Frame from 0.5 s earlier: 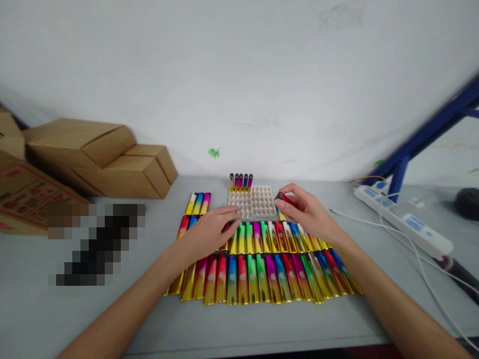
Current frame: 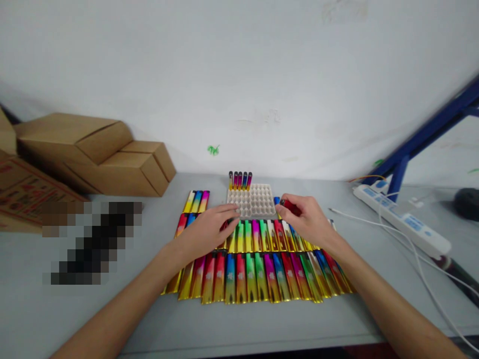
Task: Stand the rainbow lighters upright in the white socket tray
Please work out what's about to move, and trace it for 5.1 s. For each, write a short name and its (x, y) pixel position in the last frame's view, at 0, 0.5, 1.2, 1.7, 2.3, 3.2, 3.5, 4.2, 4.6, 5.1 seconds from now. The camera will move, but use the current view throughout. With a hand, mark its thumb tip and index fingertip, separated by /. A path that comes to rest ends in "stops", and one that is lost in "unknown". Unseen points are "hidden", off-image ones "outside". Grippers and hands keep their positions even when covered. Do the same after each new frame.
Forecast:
red and gold lighter: (292, 207) (290, 206) (275, 190) (247, 187) (233, 187) stops
magenta and gold lighter: (204, 200) (204, 200) (204, 200) (204, 200) (204, 200) (204, 200) (204, 200) (204, 200) (211, 196) (215, 191)
left hand: (239, 221)/(244, 218) (239, 221)/(243, 218) (238, 221)/(243, 219) (240, 221)/(243, 218) (239, 221)/(243, 221) (239, 221)/(244, 220) (239, 222)/(246, 218) (208, 198)/(202, 201) (211, 196)/(205, 202) (221, 189)/(212, 194)
right hand: (275, 207)/(288, 218) (275, 207)/(287, 218) (270, 185)/(269, 195) (241, 182)/(242, 188) (233, 189)/(230, 184) (231, 191)/(232, 181) (240, 196)/(244, 198) (305, 196)/(306, 197) (308, 195)/(307, 192) (311, 196)/(309, 196)

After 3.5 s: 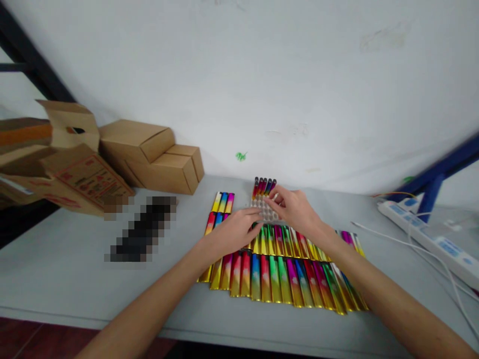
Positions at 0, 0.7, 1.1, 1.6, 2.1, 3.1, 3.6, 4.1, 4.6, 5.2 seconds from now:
magenta and gold lighter: (229, 202) (229, 202) (236, 197) (242, 193) (278, 200) (273, 204) (270, 207) (269, 207) (261, 190) (259, 182)
left hand: (264, 223)/(269, 221) (235, 198)/(227, 201) (236, 197)/(230, 202) (248, 191)/(239, 195) (289, 204)/(276, 212) (285, 204)/(267, 215) (281, 205)/(264, 217) (279, 205)/(263, 217) (267, 190)/(262, 198) (263, 183)/(257, 177)
right hand: (266, 199)/(269, 201) (331, 205)/(330, 206) (334, 205)/(331, 202) (337, 206)/(334, 205) (334, 209)/(330, 209) (335, 211)/(332, 210) (334, 211)/(331, 212) (334, 212)/(331, 212) (334, 212)/(330, 212) (332, 214)/(326, 214)

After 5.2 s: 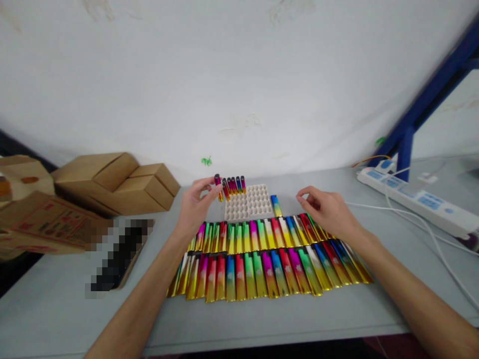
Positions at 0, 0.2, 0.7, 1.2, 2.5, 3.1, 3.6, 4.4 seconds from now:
magenta and gold lighter: (219, 186) (223, 187) (228, 188) (229, 189) stops
blue and gold lighter: (276, 205) (276, 205) (276, 205) (276, 205) (276, 204) (274, 196) (271, 207) (277, 211)
left hand: (222, 187)/(219, 181) (228, 191)/(224, 183) (232, 191)/(229, 183) (232, 190)/(229, 184) (216, 192)/(214, 183) (216, 198)/(218, 194) (220, 201)/(222, 197) (220, 202)/(222, 201)
right hand: (300, 199)/(297, 200) (301, 199)/(298, 200) (301, 200)/(298, 201) (300, 201)/(298, 202) (275, 201)/(277, 194) (268, 193)/(264, 197) (260, 210)/(266, 211) (261, 212)/(278, 223)

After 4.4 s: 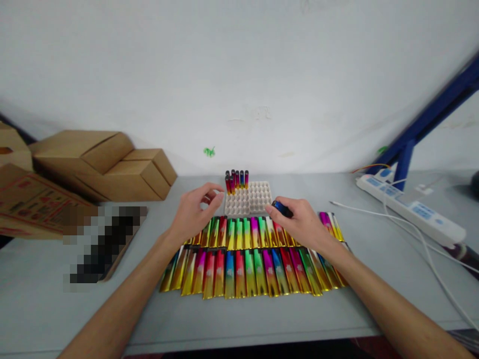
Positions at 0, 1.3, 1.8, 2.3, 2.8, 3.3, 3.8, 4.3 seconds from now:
blue and gold lighter: (282, 208) (241, 186) (237, 185) stops
left hand: (224, 195)/(225, 194) (227, 206)/(231, 205) (228, 209)/(232, 210) (228, 209)/(232, 212) (203, 193)/(205, 189) (200, 197)/(197, 194) (202, 197)/(200, 194) (200, 196)/(192, 194)
right hand: (266, 208)/(283, 220) (236, 186)/(241, 179) (234, 184)/(238, 179) (235, 188)/(238, 186) (234, 188)/(237, 189) (234, 189)/(239, 192) (237, 193)/(241, 194) (299, 190)/(299, 193)

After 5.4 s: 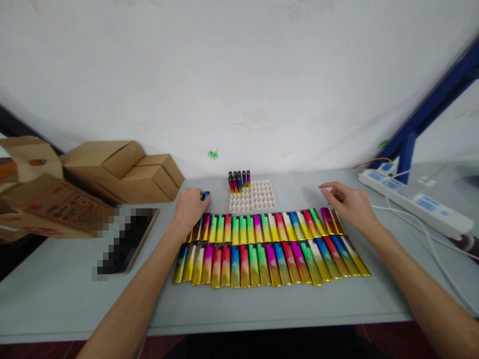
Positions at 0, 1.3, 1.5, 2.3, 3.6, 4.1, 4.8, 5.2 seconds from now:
blue and gold lighter: (205, 196) (229, 205) (229, 208) (231, 208) (243, 180) stops
left hand: (208, 196)/(204, 197) (244, 200)/(228, 217) (244, 203)/(228, 221) (244, 204)/(230, 218) (217, 188)/(224, 181) (207, 190)/(211, 184) (198, 189)/(200, 188) (201, 196)/(191, 201)
right hand: (323, 191)/(320, 189) (321, 193)/(319, 193) (321, 194)/(319, 193) (321, 195)/(317, 194) (249, 179)/(250, 175) (246, 183)/(246, 177) (243, 186)/(250, 176) (245, 189)/(251, 183)

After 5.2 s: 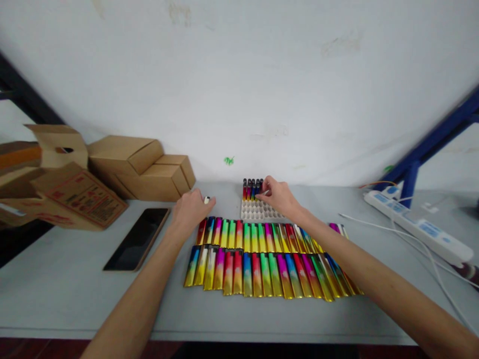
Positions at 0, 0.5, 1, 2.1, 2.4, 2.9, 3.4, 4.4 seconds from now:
white and gold lighter: (206, 200) (204, 200) (238, 190) (254, 215) (255, 215) (261, 209) (272, 210) (263, 189)
left hand: (213, 199)/(203, 203) (209, 200)/(203, 208) (240, 190)/(236, 195) (260, 215)/(243, 226) (259, 216)/(244, 227) (264, 209)/(261, 223) (271, 212)/(267, 209) (240, 197)/(238, 192)
right hand: (257, 197)/(264, 191) (309, 194)/(314, 196) (333, 195)/(336, 196) (328, 197)/(331, 199) (328, 198)/(331, 199) (321, 199)/(321, 200) (273, 210)/(269, 204) (261, 190)/(274, 184)

